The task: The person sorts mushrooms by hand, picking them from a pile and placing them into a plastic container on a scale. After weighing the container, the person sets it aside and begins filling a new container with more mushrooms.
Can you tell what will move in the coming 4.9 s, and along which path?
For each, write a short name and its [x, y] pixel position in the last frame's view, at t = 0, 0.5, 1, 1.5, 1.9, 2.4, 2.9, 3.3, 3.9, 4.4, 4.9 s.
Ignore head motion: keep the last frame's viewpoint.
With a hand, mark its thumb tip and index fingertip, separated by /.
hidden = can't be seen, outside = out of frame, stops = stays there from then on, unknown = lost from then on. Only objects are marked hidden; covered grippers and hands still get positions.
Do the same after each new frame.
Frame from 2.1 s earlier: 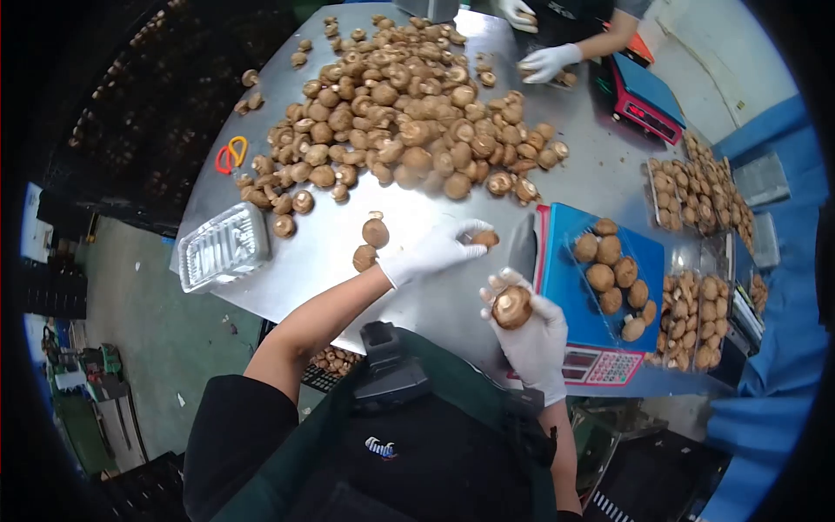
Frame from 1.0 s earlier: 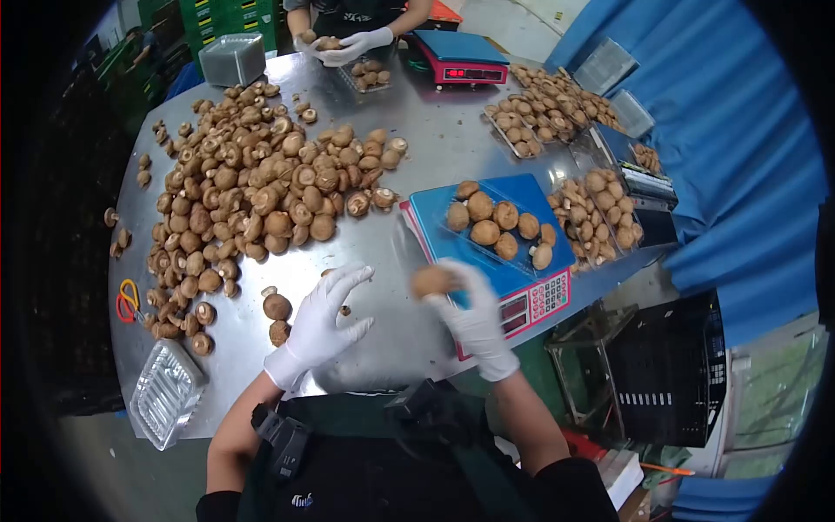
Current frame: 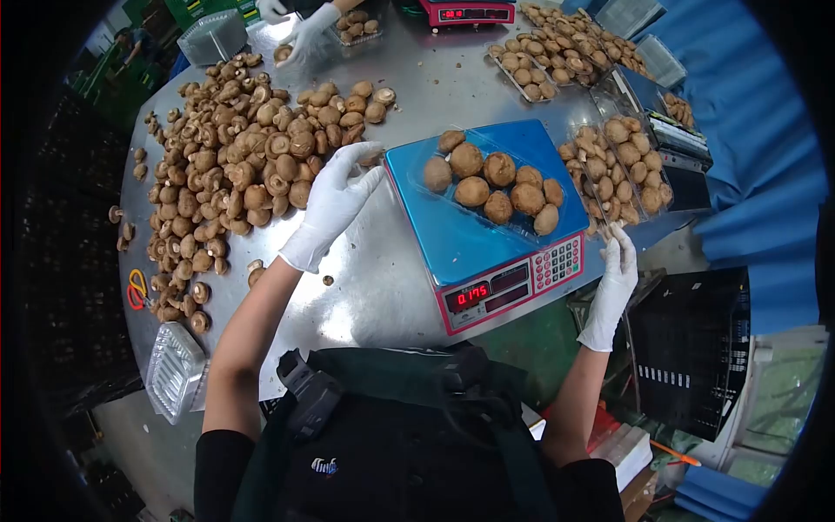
clear plastic tray of mushrooms: [493, 185] [492, 184] [492, 93] [484, 82] stops
clear plastic tray: [175, 371] [175, 371] [175, 371] [175, 371] [175, 371] [175, 371] [168, 379] [168, 380] [284, 206] [469, 194] [469, 194]
brown mushroom: [527, 198] [526, 201] [521, 107] [505, 92] [496, 88] hidden hidden hidden hidden hidden hidden
left hand: [381, 172]/[379, 148] [414, 163]/[408, 161] [414, 70]/[411, 74] [433, 61]/[431, 64] [442, 54]/[434, 49] [252, 156]/[252, 153] [183, 342]/[186, 349] [178, 341]/[185, 346] [307, 299]/[298, 289] [250, 239]/[225, 211] [267, 229]/[245, 213]
right hand: [611, 240]/[614, 225] [552, 233]/[551, 228] [550, 139]/[550, 142] [522, 118]/[520, 123] [508, 116]/[504, 125] [526, 92]/[521, 91] [327, 135]/[326, 132] [277, 203]/[277, 200] [345, 206]/[343, 189] [557, 202]/[565, 189] [309, 245]/[298, 227]

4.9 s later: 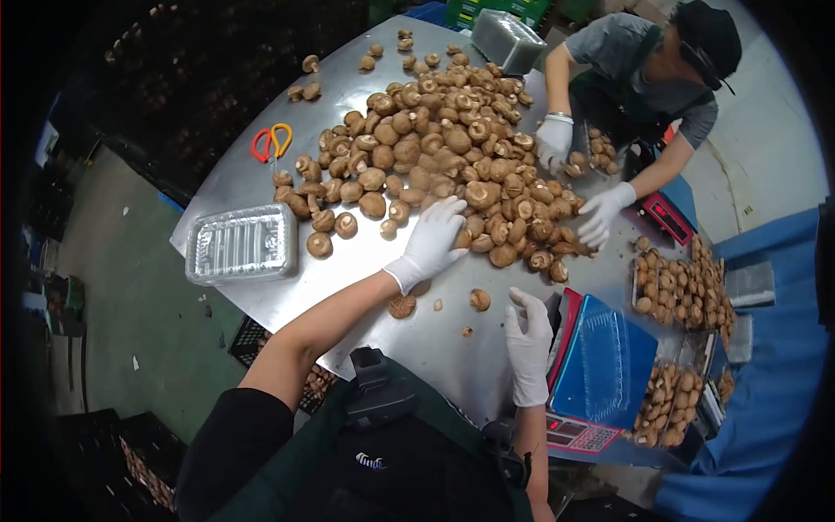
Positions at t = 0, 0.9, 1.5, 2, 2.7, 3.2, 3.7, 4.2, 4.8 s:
brown mushroom with cracked cap: [402, 305] [402, 303] [363, 271] [378, 270] [399, 269] [396, 275] [392, 282] [389, 288] [500, 280]
brown mushroom: [419, 286] [419, 286] [418, 280] [471, 291] [499, 307] hidden hidden hidden hidden
brown mushroom: [461, 238] [493, 317] [486, 322] [480, 326] hidden hidden hidden hidden hidden
brown mushroom: hidden [425, 252] [425, 252] [428, 250] [419, 243] [415, 251] [410, 259] [405, 267] [526, 290]
round brown mushroom: hidden hidden hidden hidden hidden hidden [500, 258] [478, 268] [610, 326]
left hand: [463, 252]/[462, 223] [396, 317]/[387, 286] [359, 266]/[365, 246] [433, 254]/[431, 233] [403, 228]/[430, 235] [454, 242]/[457, 224] [451, 250]/[452, 228] [421, 267]/[423, 262] [517, 310]/[528, 276]
right hand: [509, 310]/[516, 292] [505, 298]/[487, 297] [413, 294]/[427, 269] [494, 292]/[465, 279] [487, 312]/[496, 294] [486, 270]/[517, 255] [488, 269]/[513, 253] [469, 278]/[489, 252] [610, 335]/[612, 327]

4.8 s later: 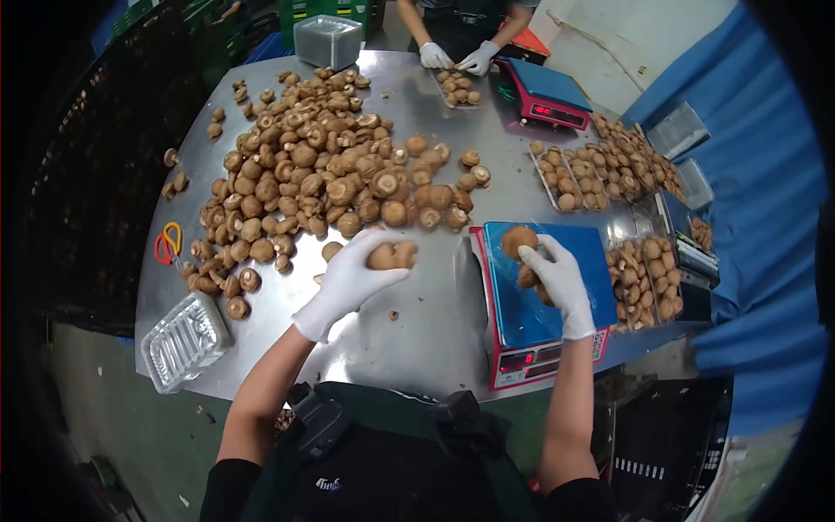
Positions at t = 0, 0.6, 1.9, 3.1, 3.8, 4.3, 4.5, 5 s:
brown mushroom with cracked cap: [381, 257] hidden [526, 275] [546, 290] [531, 277] stops
brown mushroom: [404, 253] [510, 247] hidden [509, 250] [511, 258] [504, 250] stops
left hand: [405, 275]/[400, 240] [507, 264]/[518, 225] [516, 290]/[527, 258] [523, 262]/[526, 243] [513, 278]/[525, 245] [504, 275]/[508, 240] [407, 237]/[399, 216] [306, 235]/[315, 222]
right hand: [521, 250]/[523, 241] [544, 251]/[553, 251] [572, 281]/[583, 260] [544, 299]/[559, 277] [563, 292]/[577, 273] [570, 290]/[585, 267] [557, 289]/[565, 262] [396, 231]/[402, 207]

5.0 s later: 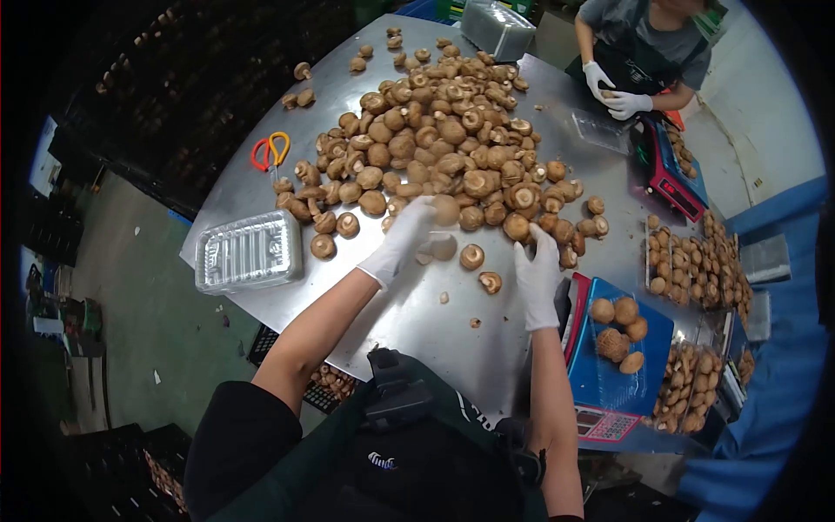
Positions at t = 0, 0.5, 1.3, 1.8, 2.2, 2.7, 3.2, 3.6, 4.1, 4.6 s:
round brown mushroom: [444, 247] [447, 241] [401, 274] [409, 302] [409, 302] [412, 321] stops
brown mushroom with white stem: [471, 257] [471, 257] [469, 249] [451, 311] [455, 311] [454, 313] [650, 382] [615, 373] stops
brown mushroom: [517, 227] [511, 228] hidden hidden hidden hidden hidden [618, 396] [627, 398] [619, 397]
brown mushroom: hidden hidden hidden hidden hidden hidden hidden [509, 241] [527, 247] [626, 378]
left hand: [433, 211]/[444, 202] [443, 249]/[440, 231] [403, 292]/[399, 261] [401, 318]/[402, 282] [390, 316]/[394, 279] [424, 315]/[421, 288] [514, 259]/[519, 243] [509, 256]/[519, 231] [534, 266]/[542, 241] [625, 391]/[655, 372]
right hand: [517, 247]/[531, 227] [506, 239]/[518, 214] [473, 253]/[473, 256] [454, 315]/[470, 313] [453, 335]/[459, 296] [446, 325]/[458, 298] [639, 378]/[664, 372] [607, 385]/[637, 364] [607, 400]/[639, 384] [630, 402]/[657, 388]

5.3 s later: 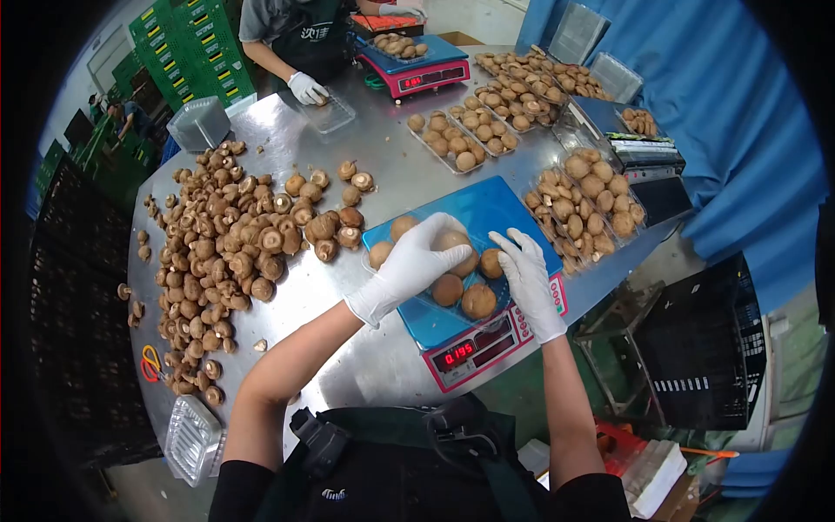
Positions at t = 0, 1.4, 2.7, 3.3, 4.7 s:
brown mushroom: [453, 245] [501, 263] [495, 282] stops
brown mushroom: hidden hidden hidden [343, 221] [363, 189]
left hand: [469, 251]/[462, 237] [513, 264]/[492, 238] [354, 203]/[359, 188] [361, 240]/[365, 232] [342, 189]/[364, 196]
right hand: [500, 256]/[494, 238] [492, 286]/[510, 242] [570, 313]/[565, 298] [516, 309]/[519, 296] [513, 266]/[509, 246]

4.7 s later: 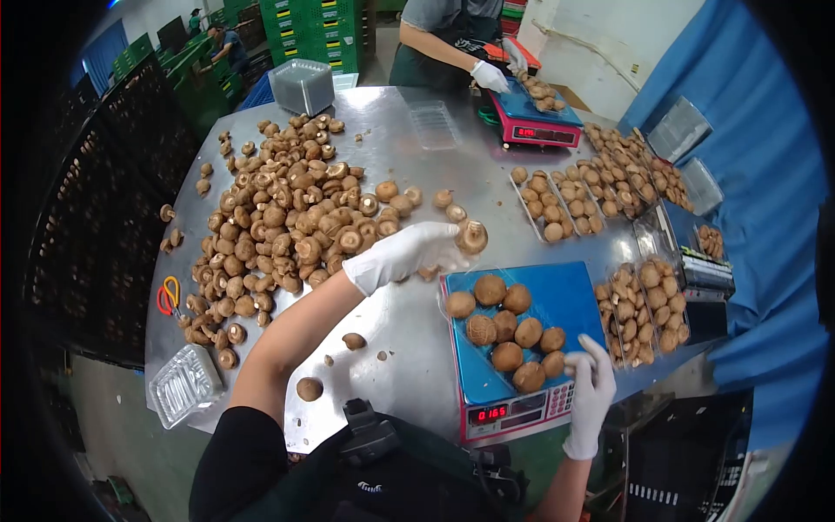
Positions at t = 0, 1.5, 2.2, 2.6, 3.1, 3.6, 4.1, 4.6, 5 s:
clear plastic tray: [505, 334] [505, 334] [505, 334] [505, 334] [522, 312] [570, 189] [584, 187] [595, 185] [587, 187]
brown mushroom with cracked cap: [480, 329] [480, 329] [480, 329] [480, 329] [495, 315] [550, 185] hidden hidden hidden
brown mushroom: [459, 304] [459, 304] [459, 304] [464, 297] [471, 288] [532, 165] hidden hidden hidden
round brown mushroom: [489, 290] [489, 280] [489, 279] [489, 279] [496, 261] [549, 152] hidden hidden hidden
brown mushroom with white stem: [506, 356] [506, 356] [506, 356] [506, 356] [522, 339] [568, 208] hidden hidden hidden
brown mushroom: [528, 377] [528, 377] [528, 377] [528, 377] [545, 357] [587, 226] hidden hidden hidden
brown mushroom: [553, 364] [553, 364] [553, 364] [553, 364] [571, 341] [602, 219] hidden hidden hidden
brown mushroom: [471, 236] [486, 305] [492, 305] [492, 305] [502, 287] [552, 169] hidden hidden hidden
left hand: [453, 230]/[469, 242] [489, 318]/[495, 258] [477, 278]/[486, 244] [483, 290]/[489, 254] [468, 264]/[467, 259] [531, 152]/[527, 153] [545, 155]/[549, 150] [569, 175]/[573, 170] [546, 177]/[549, 174]
right hand: [579, 359]/[582, 339] [497, 314]/[493, 295] [590, 370]/[595, 354] [550, 380]/[560, 368] [572, 355]/[578, 347] [601, 232]/[602, 230] [602, 222]/[606, 220] [608, 221]/[614, 216] [600, 229]/[604, 229]

